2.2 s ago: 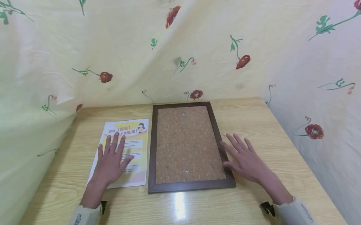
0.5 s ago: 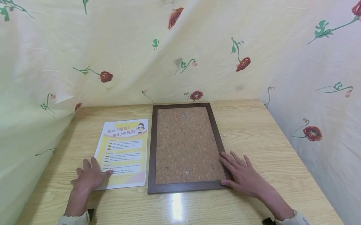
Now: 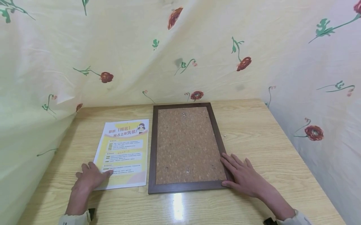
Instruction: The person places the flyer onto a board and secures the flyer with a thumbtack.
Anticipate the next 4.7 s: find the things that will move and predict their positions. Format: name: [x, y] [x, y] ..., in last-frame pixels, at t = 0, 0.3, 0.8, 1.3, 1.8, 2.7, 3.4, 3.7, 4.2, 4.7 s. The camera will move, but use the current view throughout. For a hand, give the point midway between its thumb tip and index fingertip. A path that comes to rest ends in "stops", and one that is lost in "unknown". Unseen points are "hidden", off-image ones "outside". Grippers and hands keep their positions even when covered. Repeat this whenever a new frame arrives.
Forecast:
yellow and white printed flyer: [122, 151] [123, 151] [123, 152] [125, 152] [125, 150] [118, 140] [127, 135] [132, 133] [141, 132] [154, 131]
left hand: [107, 168] [107, 170] [104, 169] [103, 165] [103, 158] [93, 152] [102, 149] [108, 147] [118, 146] [132, 146]

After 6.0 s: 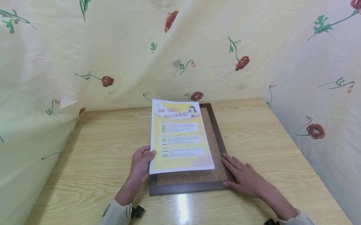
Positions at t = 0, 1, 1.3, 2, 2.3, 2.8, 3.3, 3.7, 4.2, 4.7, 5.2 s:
yellow and white printed flyer: [179, 134] [187, 138] [188, 140] [188, 142] stops
left hand: [160, 148] [170, 149] [171, 149] [173, 151] [173, 150] [172, 148] [168, 146] [162, 147] [159, 153] [170, 165] [172, 170]

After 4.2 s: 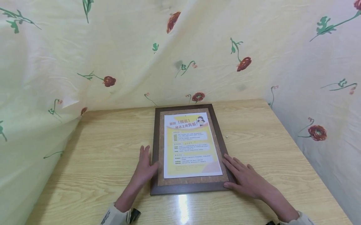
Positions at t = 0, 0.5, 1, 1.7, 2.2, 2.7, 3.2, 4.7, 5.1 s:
left hand: [160, 154] [171, 166] [173, 170] unknown

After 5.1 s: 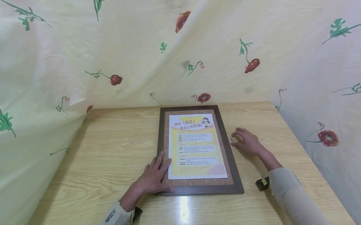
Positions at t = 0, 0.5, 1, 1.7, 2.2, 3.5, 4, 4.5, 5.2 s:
small metal thumbtack: [232, 139] [232, 139] [232, 140] [231, 139] [228, 131] [204, 115] [197, 115] [192, 114] [190, 115]
right hand: [238, 140] [238, 140] [238, 140] [239, 139] [236, 131] [211, 114] [203, 113] [198, 113] [196, 115]

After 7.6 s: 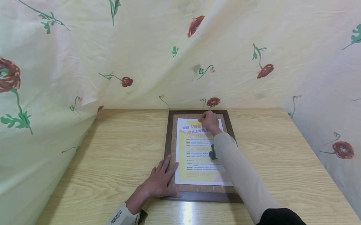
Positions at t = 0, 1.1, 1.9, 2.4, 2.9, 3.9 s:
right hand: [205, 119] [205, 119] [205, 119] [206, 118] [211, 116] [220, 120]

